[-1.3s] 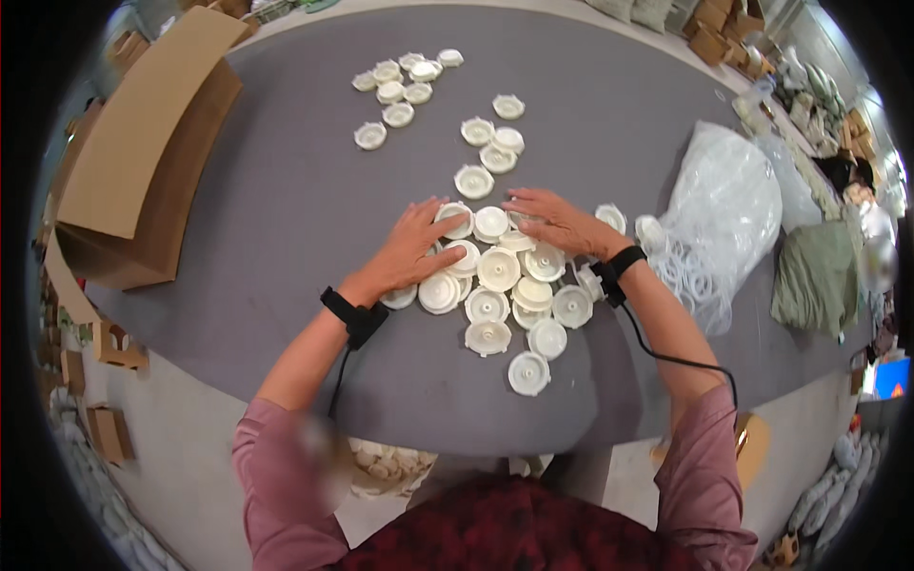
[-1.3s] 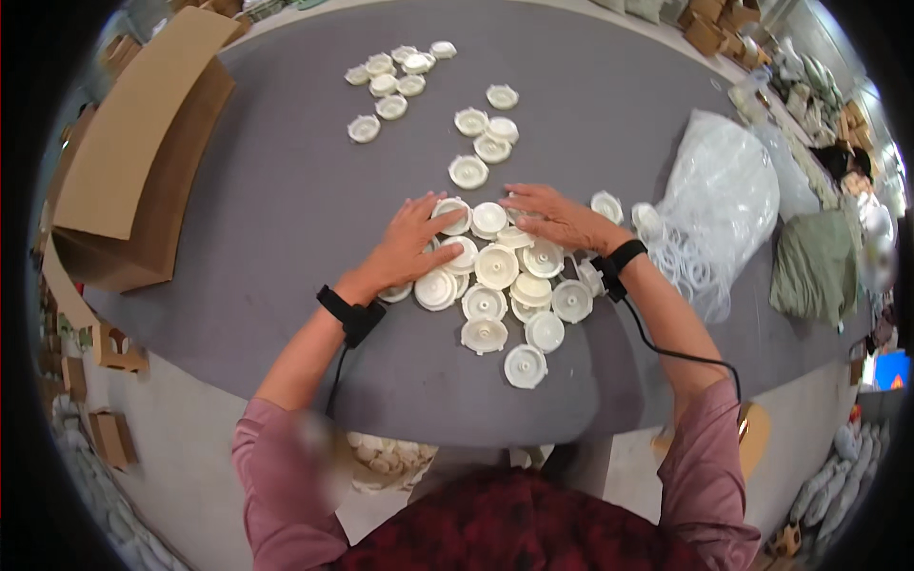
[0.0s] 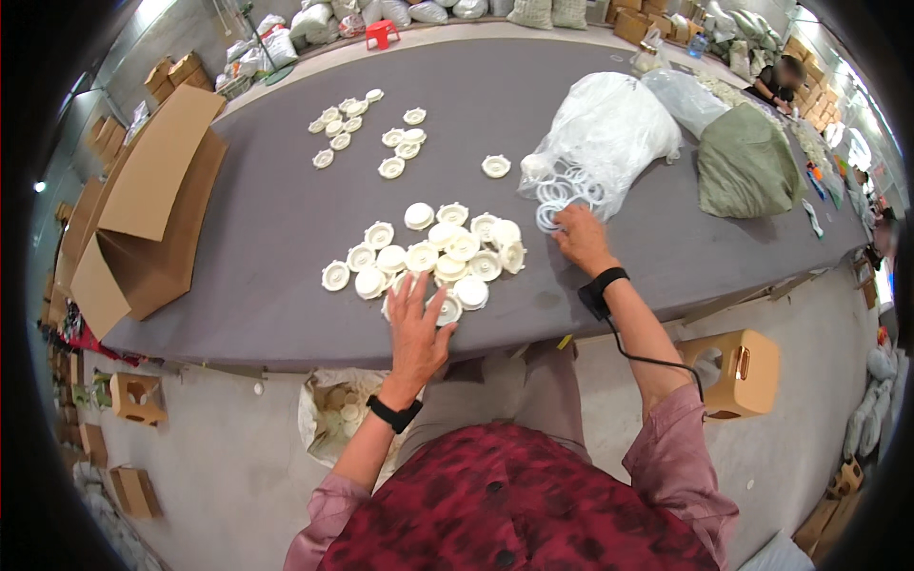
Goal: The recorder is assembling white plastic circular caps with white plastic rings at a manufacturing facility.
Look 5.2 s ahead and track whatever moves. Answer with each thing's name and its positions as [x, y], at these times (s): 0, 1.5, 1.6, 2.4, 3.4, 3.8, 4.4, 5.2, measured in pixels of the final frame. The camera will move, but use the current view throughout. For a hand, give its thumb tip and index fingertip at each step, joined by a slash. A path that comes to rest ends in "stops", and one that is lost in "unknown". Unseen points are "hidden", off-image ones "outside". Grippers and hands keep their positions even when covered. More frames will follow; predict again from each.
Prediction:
white plastic cap: [446, 307] [446, 307] [446, 307] [433, 302] [452, 332] [461, 338] [461, 346] [465, 375]
white plastic ring: hidden hidden hidden hidden [478, 306] [460, 357] [458, 356] [465, 384]
bunch of white plastic rings: [557, 211] [468, 249] [466, 250] [496, 242] [498, 266] stops
left hand: [452, 326]/[446, 289] [453, 332]/[437, 305] [452, 333]/[437, 306] [432, 323]/[428, 319] [438, 342]/[440, 335] [452, 356]/[454, 344] [447, 363]/[453, 348] [445, 385]/[454, 366]
right hand: [557, 234]/[556, 219] [474, 241]/[465, 229] [474, 242]/[465, 229] [506, 222]/[515, 227] [493, 297]/[486, 293] [472, 361]/[463, 349] [481, 363]/[478, 355] [488, 369]/[479, 352]

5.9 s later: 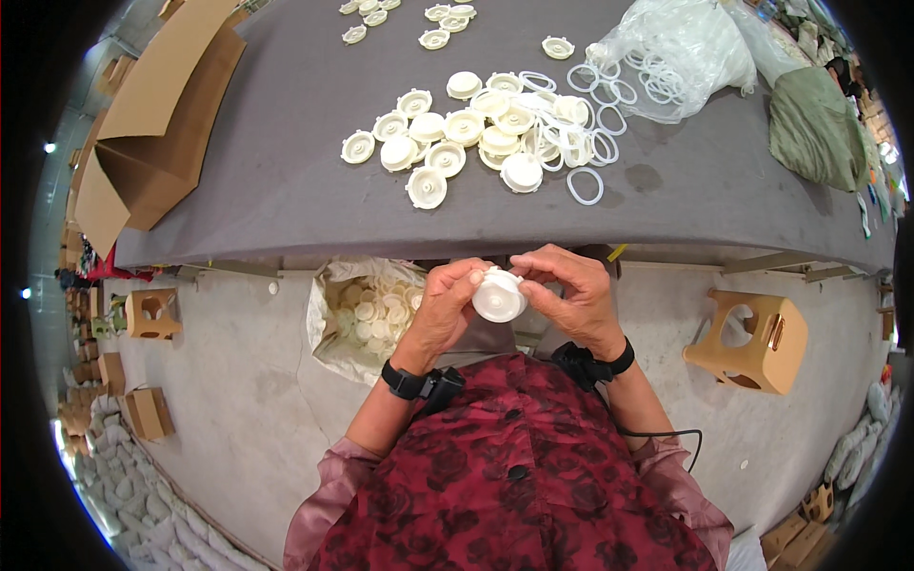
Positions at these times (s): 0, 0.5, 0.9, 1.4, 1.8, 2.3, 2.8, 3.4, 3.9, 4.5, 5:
white plastic cap: [498, 295] [503, 296] [504, 304] [523, 265] [514, 254] [513, 272] [503, 310] [514, 263] [517, 275] [507, 321] [369, 317]
left hand: [477, 274]/[495, 270] [483, 279]/[497, 278] [492, 294]/[496, 298] [497, 283]/[507, 254] [507, 281]/[504, 253] [491, 283]/[498, 254] [491, 307]/[496, 302] [502, 285]/[501, 248] [493, 294]/[500, 257] [492, 317]/[498, 311] [383, 318]/[375, 306]
right hand: [526, 276]/[521, 265] [530, 298]/[516, 271] [529, 301]/[521, 289] [556, 255]/[543, 252] [542, 261]/[536, 248] [541, 270]/[535, 247] [524, 298]/[516, 289] [542, 257]/[529, 253] [548, 269]/[543, 249] [522, 311]/[525, 305] [573, 224]/[582, 209]

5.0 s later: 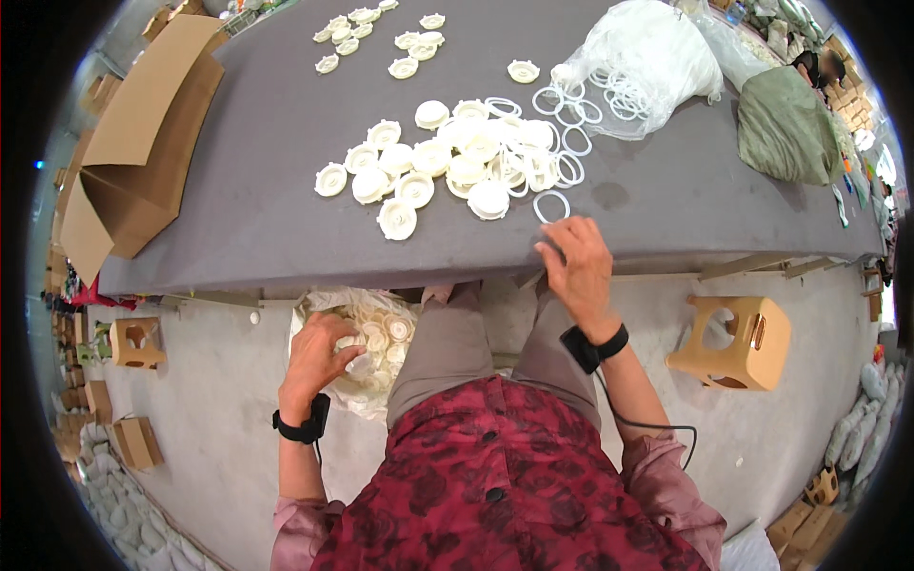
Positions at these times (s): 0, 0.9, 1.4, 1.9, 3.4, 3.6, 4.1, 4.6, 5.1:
white plastic cap: [488, 200] [497, 210] [512, 225] [510, 245] [504, 247] [502, 249] [497, 252] [496, 283] [492, 304]
white plastic ring: [551, 208] [530, 239] [516, 246] [511, 252] [503, 252] hidden hidden hidden hidden
left hand: [363, 345]/[355, 334] [491, 231]/[486, 195] [502, 242]/[497, 219] [499, 252]/[495, 240] [502, 268]/[485, 226] [500, 273]/[481, 229] [487, 275]/[473, 232] [469, 284]/[483, 260] [482, 295]/[485, 292]
right hand: [542, 246]/[551, 231] [550, 234]/[545, 235] [535, 233]/[531, 230] [526, 233]/[526, 231] [524, 258]/[515, 244] [516, 262]/[515, 244] [515, 264]/[520, 240] [518, 276]/[514, 268] [503, 290]/[506, 293]

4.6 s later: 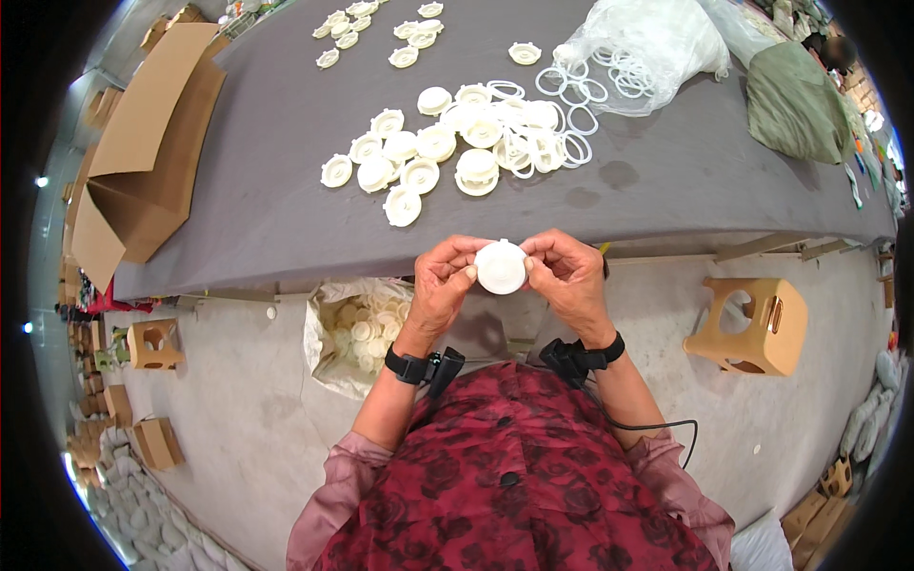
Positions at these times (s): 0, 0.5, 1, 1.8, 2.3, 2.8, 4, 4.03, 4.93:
white plastic cap: [501, 267] [499, 288] [505, 255] [514, 263] [512, 255] [513, 264] hidden hidden hidden
white plastic cap: [477, 167] [477, 167] [477, 167] [477, 167] [477, 167] [477, 167] [476, 201] [476, 200] [467, 227]
white plastic cap: [477, 183] [477, 183] [477, 183] [477, 183] [477, 183] [477, 183] [492, 195] [493, 194] [476, 184]
white plastic ring: hidden hidden hidden hidden hidden hidden [521, 165] [521, 165] [508, 190]
left hand: [475, 269]/[489, 244] [489, 280]/[492, 277] [497, 264]/[496, 226] [502, 274]/[507, 240] [496, 279]/[498, 238] [501, 281]/[511, 245] [481, 208]/[495, 204] [481, 208]/[494, 204] [474, 242]/[479, 229]
right hand: [525, 260]/[520, 252] [510, 274]/[513, 278] [535, 247]/[525, 249] [522, 261]/[514, 248] [531, 251]/[518, 238] [521, 269]/[515, 254] [502, 214]/[499, 200] [501, 215]/[497, 200] [520, 195]/[520, 188]

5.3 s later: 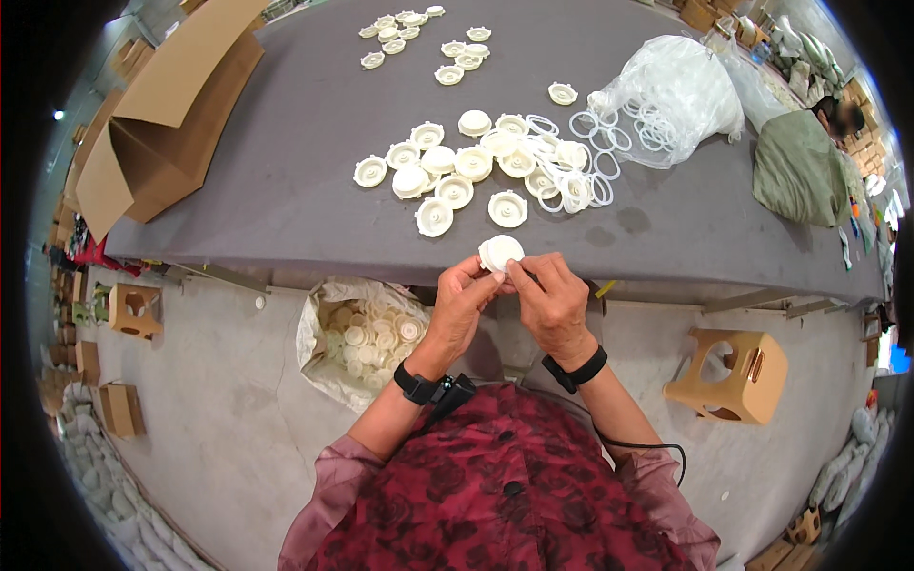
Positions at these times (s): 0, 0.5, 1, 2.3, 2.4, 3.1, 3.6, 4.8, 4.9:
white plastic cap: [501, 256] [509, 279] [517, 317] [499, 327] [500, 327] [512, 290] [511, 316] [519, 299] [514, 300]
white plastic ring: [507, 267] [511, 284] [517, 322] hidden hidden hidden hidden hidden hidden
left hand: [501, 271]/[510, 256] [496, 285]/[513, 273] [500, 314]/[512, 314] [492, 319]/[495, 319] [494, 320]/[495, 321] [501, 313]/[501, 289] [487, 325]/[497, 304] [513, 319]/[513, 286] [499, 310]/[500, 279]
right hand: [521, 283]/[516, 261] [536, 273]/[537, 256] [529, 297]/[522, 289] [513, 336]/[510, 333] [512, 334]/[509, 333] [534, 303]/[519, 298] [536, 316]/[528, 298] [540, 305]/[528, 300] [535, 307]/[526, 298]

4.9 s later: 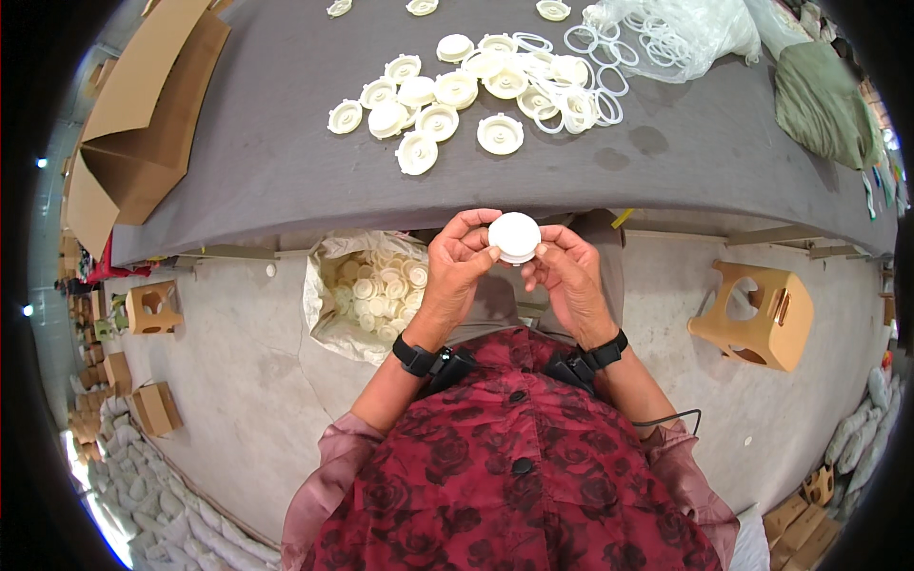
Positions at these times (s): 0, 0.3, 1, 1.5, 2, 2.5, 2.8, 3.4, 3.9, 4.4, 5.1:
white plastic cap: [514, 237] [516, 254] [516, 231] [485, 264] hidden hidden hidden hidden hidden hidden hidden
white plastic cap: [500, 134] [500, 134] [500, 134] [500, 134] [500, 134] [501, 136] [515, 168] [507, 182] [512, 197] [518, 205] [509, 202]
white plastic ring: [548, 120] [548, 120] [548, 120] [548, 120] [548, 126] [555, 151] [547, 145] [514, 195] [537, 189] [520, 215] [510, 210]
left hand: [500, 249]/[499, 213] [500, 258]/[514, 223] [514, 254]/[507, 206] [465, 263]/[478, 242] [435, 232]/[436, 210] [500, 160]/[500, 153] [507, 168]/[509, 170] [499, 196]/[504, 188] [503, 209]/[508, 200] [492, 203]/[507, 198] [488, 208]/[494, 202]
right hand: [541, 243]/[530, 233] [541, 242]/[529, 227] [543, 236]/[533, 227] [507, 254]/[501, 251] [554, 152]/[549, 135] [573, 159]/[573, 151] [569, 157]/[571, 149] [527, 221]/[521, 201] [561, 185]/[558, 188] [542, 197]/[539, 197] [532, 211]/[531, 195]

